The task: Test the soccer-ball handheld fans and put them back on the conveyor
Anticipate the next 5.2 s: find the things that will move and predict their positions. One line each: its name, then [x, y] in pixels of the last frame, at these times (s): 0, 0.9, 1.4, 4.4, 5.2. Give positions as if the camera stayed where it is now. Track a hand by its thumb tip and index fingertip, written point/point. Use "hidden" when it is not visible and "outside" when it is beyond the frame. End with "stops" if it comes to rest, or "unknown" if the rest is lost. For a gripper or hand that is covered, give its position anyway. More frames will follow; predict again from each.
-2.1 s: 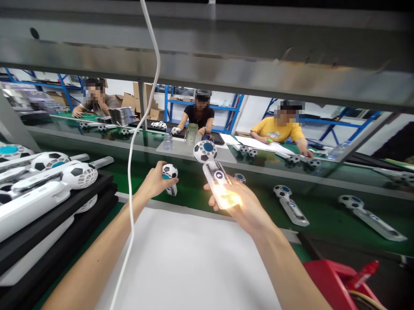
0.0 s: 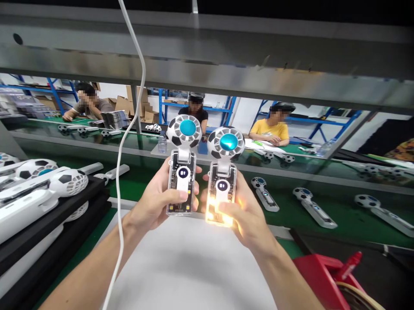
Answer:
soccer-ball handheld fan: [223, 176] [225, 175] [228, 175] [227, 187] [240, 195]
soccer-ball handheld fan: [182, 165] [184, 167] [182, 170] [163, 169] [211, 186]
soccer-ball handheld fan: [114, 173] [114, 173] [114, 173] [114, 173] [178, 183]
left hand: [192, 195]/[194, 169] [196, 192]/[195, 170] [195, 186]/[197, 170] [178, 173]/[168, 168] [185, 202]/[186, 191]
right hand: [215, 201]/[218, 166] [220, 195]/[220, 165] [225, 185]/[222, 169] [220, 192]/[225, 185] [204, 199]/[211, 190]

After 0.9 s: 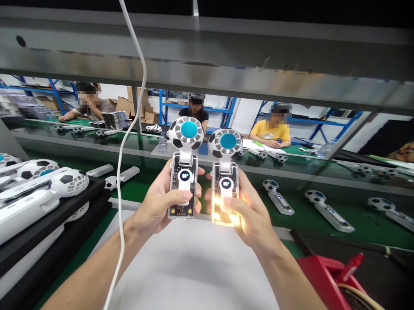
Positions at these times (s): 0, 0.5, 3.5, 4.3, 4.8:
soccer-ball handheld fan: [226, 177] [229, 176] [228, 188] [241, 196] [241, 196]
soccer-ball handheld fan: hidden hidden [172, 171] [212, 187] [212, 188]
soccer-ball handheld fan: [122, 177] [122, 177] [122, 177] [179, 183] [182, 187]
left hand: [197, 193]/[196, 171] [196, 187]/[197, 171] [179, 174]/[169, 169] [185, 202]/[186, 192] [183, 194]/[186, 188]
right hand: [220, 196]/[220, 166] [226, 186]/[222, 170] [221, 193]/[225, 186] [205, 200]/[211, 191] [206, 204]/[206, 186]

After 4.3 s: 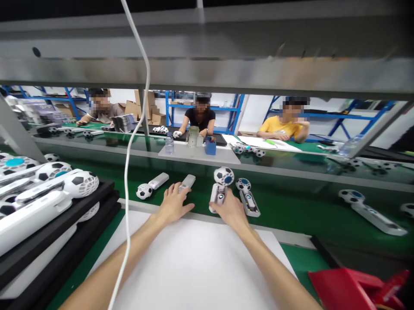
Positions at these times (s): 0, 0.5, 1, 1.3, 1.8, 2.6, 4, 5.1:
soccer-ball handheld fan: [221, 189] [221, 189] [338, 211] stops
soccer-ball handheld fan: [186, 184] [189, 188] [212, 193] [208, 190] [199, 192] [226, 179] [235, 177] [240, 183]
soccer-ball handheld fan: [152, 186] [152, 186] [166, 185] [168, 184] [179, 185] [188, 179] [197, 169] [193, 174]
left hand: [193, 204]/[193, 193] [191, 195]/[193, 189] [172, 191]/[169, 183] [171, 188]/[171, 180] [182, 192]/[179, 180] [185, 185]/[188, 187] [207, 200]/[199, 162] [204, 186]/[198, 168]
right hand: [213, 201]/[220, 192] [214, 205]/[214, 187] [207, 192]/[212, 193] [211, 194]/[210, 190] [212, 214]/[205, 176] [233, 189]/[224, 173] [228, 200]/[234, 159] [241, 186]/[235, 177]

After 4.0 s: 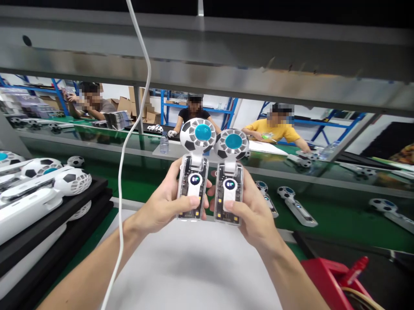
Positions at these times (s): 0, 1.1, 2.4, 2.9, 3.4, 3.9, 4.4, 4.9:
soccer-ball handheld fan: [230, 176] [234, 181] hidden [224, 200] [217, 194] [219, 191] [207, 180] [207, 180]
soccer-ball handheld fan: [195, 169] [191, 173] [143, 199] [178, 195] [170, 184] [172, 187] [176, 190] [181, 190]
left hand: [202, 198]/[195, 162] [200, 185]/[194, 168] [165, 171]/[158, 178] [181, 186]/[179, 185] [183, 185]/[178, 182] [174, 194]/[171, 185] [176, 197]/[173, 191] [179, 206]/[179, 192]
right hand: [221, 198]/[227, 160] [233, 185]/[228, 177] unknown

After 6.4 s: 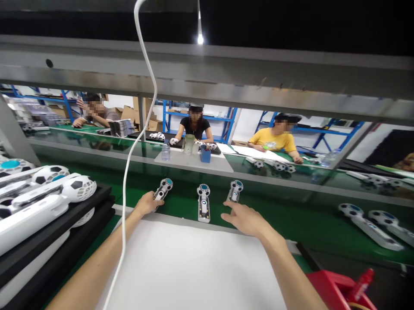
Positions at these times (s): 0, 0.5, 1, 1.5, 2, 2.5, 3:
soccer-ball handheld fan: [162, 192] [213, 191] [227, 202] [223, 204] [231, 214] [230, 212] [227, 210]
left hand: [162, 199]/[159, 198] [198, 198]/[200, 185] [223, 223]/[219, 191] [225, 227]/[219, 198] [243, 252]/[227, 205] [234, 235]/[224, 203] [233, 234]/[221, 196]
right hand: [225, 214]/[225, 204] [211, 193]/[206, 191] [215, 202]/[212, 198] [213, 205]/[210, 192] [219, 199]/[219, 185] [217, 199]/[220, 184] [217, 196]/[215, 185]

